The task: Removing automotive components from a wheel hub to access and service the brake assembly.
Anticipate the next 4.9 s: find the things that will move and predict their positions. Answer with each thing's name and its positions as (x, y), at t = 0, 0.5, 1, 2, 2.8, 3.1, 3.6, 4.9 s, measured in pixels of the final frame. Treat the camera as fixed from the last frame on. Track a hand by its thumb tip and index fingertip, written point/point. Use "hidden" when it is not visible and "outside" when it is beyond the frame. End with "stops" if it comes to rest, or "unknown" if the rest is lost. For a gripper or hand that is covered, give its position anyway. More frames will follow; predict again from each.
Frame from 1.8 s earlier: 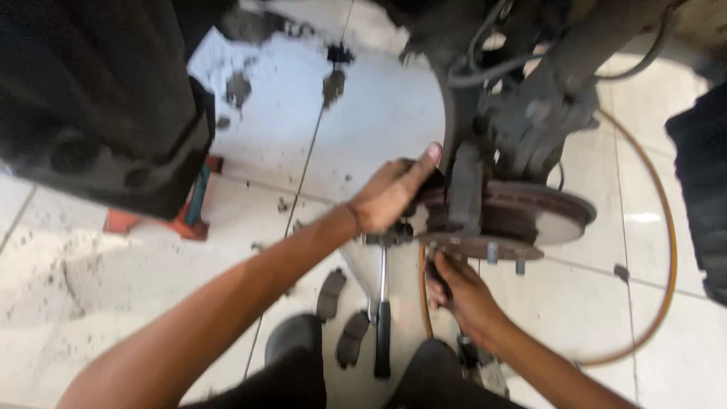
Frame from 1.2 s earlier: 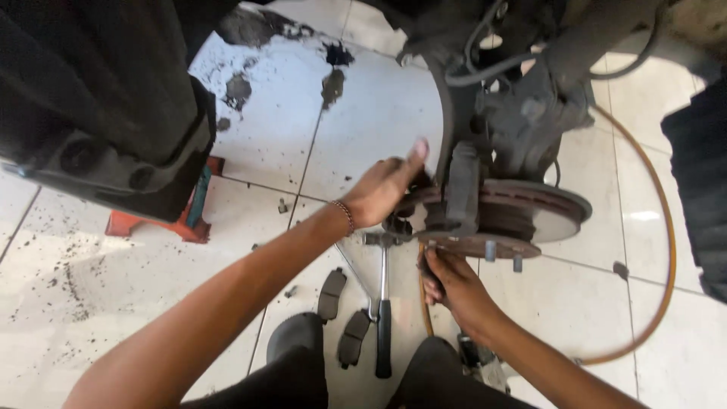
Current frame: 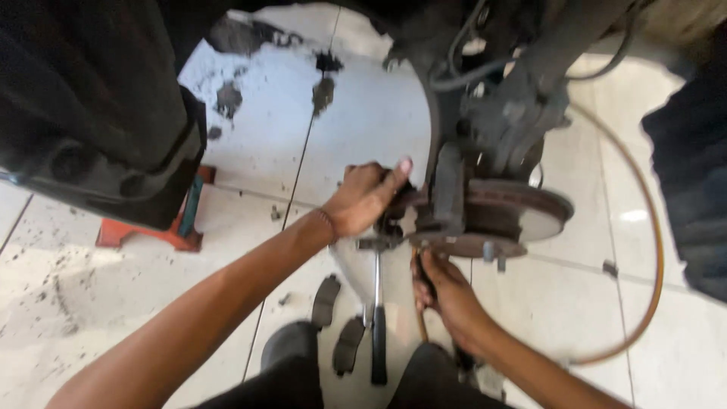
dark folded sandpaper piece: (423, 274) (424, 276) (423, 264) (444, 274) (449, 276) hidden hidden (471, 288)
left hand: (408, 158)/(388, 209) (417, 165)/(373, 208) (412, 156)/(396, 205) (408, 157)/(392, 209) (412, 160)/(394, 209) (406, 157)/(384, 185) (387, 150)/(381, 200) (407, 159)/(395, 184)
right hand: (425, 253)/(416, 278) (428, 252)/(421, 282) (429, 248)/(421, 274) (447, 251)/(445, 279) (462, 252)/(452, 284) (460, 259)/(437, 300) (465, 257)/(438, 288) (473, 253)/(468, 279)

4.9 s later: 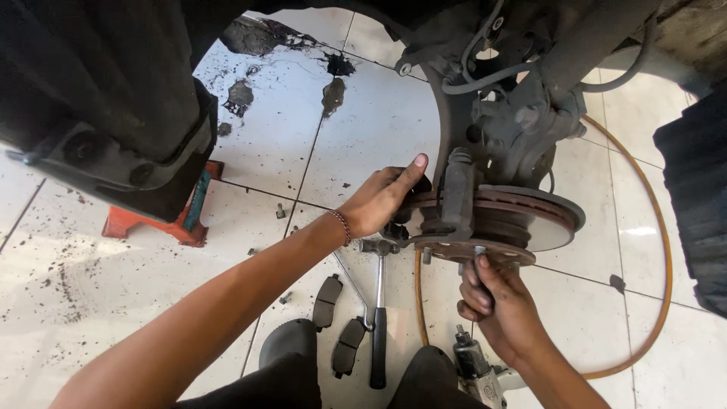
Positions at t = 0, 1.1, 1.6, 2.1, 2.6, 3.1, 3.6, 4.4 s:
teal-backed sandpaper strip: (419, 184) (404, 185) (404, 184) (405, 182) (406, 180) hidden hidden hidden
dark folded sandpaper piece: (482, 290) (495, 279) (499, 286) (498, 282) (510, 283) (505, 298) (506, 297) (504, 291)
left hand: (421, 157)/(405, 184) (420, 159)/(414, 189) (428, 161)/(418, 191) (417, 156)/(407, 199) (406, 149)/(392, 207) (415, 162)/(396, 212) stops
right hand: (484, 254)/(478, 281) (497, 256)/(491, 284) (499, 258)/(494, 289) (502, 258)/(495, 287) (513, 257)/(505, 284) (522, 268)/(506, 292) (525, 269)/(505, 295) (514, 268)/(495, 296)

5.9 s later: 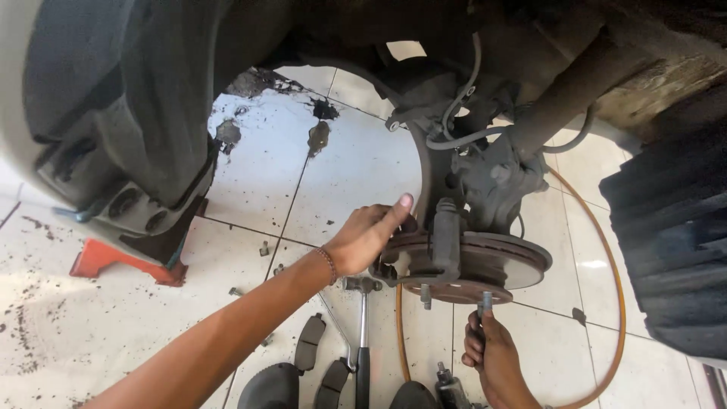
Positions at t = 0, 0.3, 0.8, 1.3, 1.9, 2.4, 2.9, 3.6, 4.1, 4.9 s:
dark folded sandpaper piece: (478, 331) (478, 331) (475, 330) (478, 330) (458, 327) (453, 327) (450, 331) (458, 335) (452, 332) (441, 326)
left hand: (409, 201)/(384, 247) (416, 206)/(391, 247) (420, 197)/(397, 222) (421, 199)/(398, 227) (419, 206)/(392, 231) (406, 200)/(410, 231) (414, 198)/(395, 242) (415, 205)/(381, 251) (416, 196)/(402, 231) (419, 205)/(403, 232)
right hand: (488, 312)/(473, 333) (485, 310)/(470, 329) (484, 306)/(469, 325) (487, 308)/(472, 327) (468, 307)/(452, 327) (463, 309)/(450, 324) (458, 309)/(445, 326) (463, 311)/(449, 328) (460, 307)/(443, 324) (445, 305)/(434, 323)

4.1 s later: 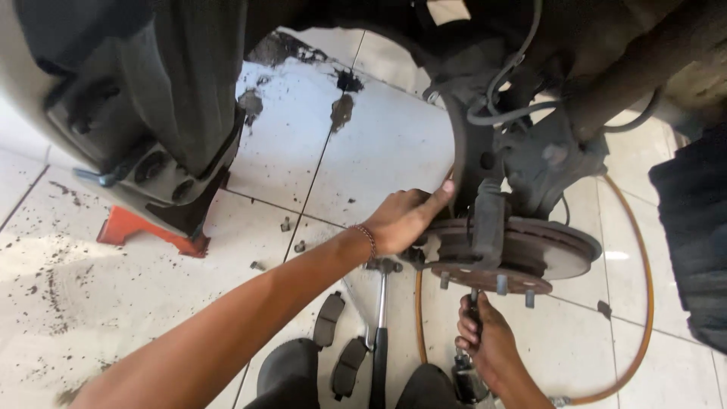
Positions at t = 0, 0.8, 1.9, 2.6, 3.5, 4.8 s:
dark folded sandpaper piece: (474, 317) (463, 310) (455, 308) (446, 315) (439, 307) (472, 311)
left hand: (448, 174)/(428, 212) (450, 184)/(429, 212) (453, 183)/(427, 224) (457, 185)/(435, 228) (451, 185)/(439, 219) (459, 190)/(431, 206)
right hand: (483, 292)/(464, 309) (468, 289)/(455, 307) (459, 287)/(444, 306) (451, 292)/(436, 309) (452, 286)/(430, 307) (485, 287)/(458, 310)

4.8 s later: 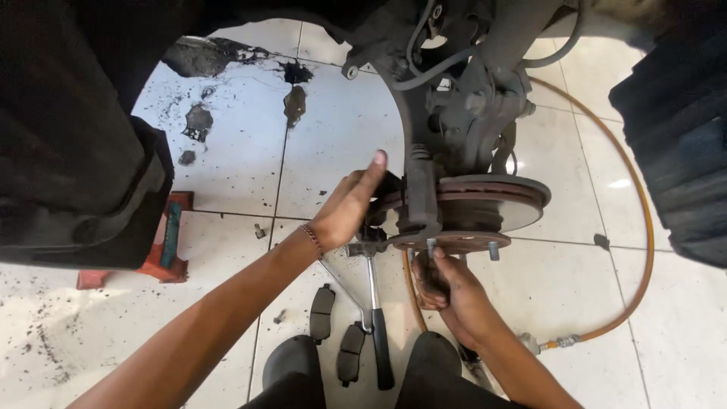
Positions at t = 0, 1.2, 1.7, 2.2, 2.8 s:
teal-backed sandpaper strip: (389, 183) (269, 311) (269, 311) (266, 313) (349, 340)
dark folded sandpaper piece: (431, 275) (435, 274) (436, 295) (379, 330) (384, 337)
left hand: (381, 158)/(374, 180) (245, 303)/(241, 297) (247, 322)/(237, 312) (250, 334)/(246, 318) (359, 351)/(350, 336)
right hand: (437, 249)/(417, 277) (441, 250)/(431, 281) (436, 285)/(426, 307) (374, 336)/(369, 334) (377, 344)/(371, 338)

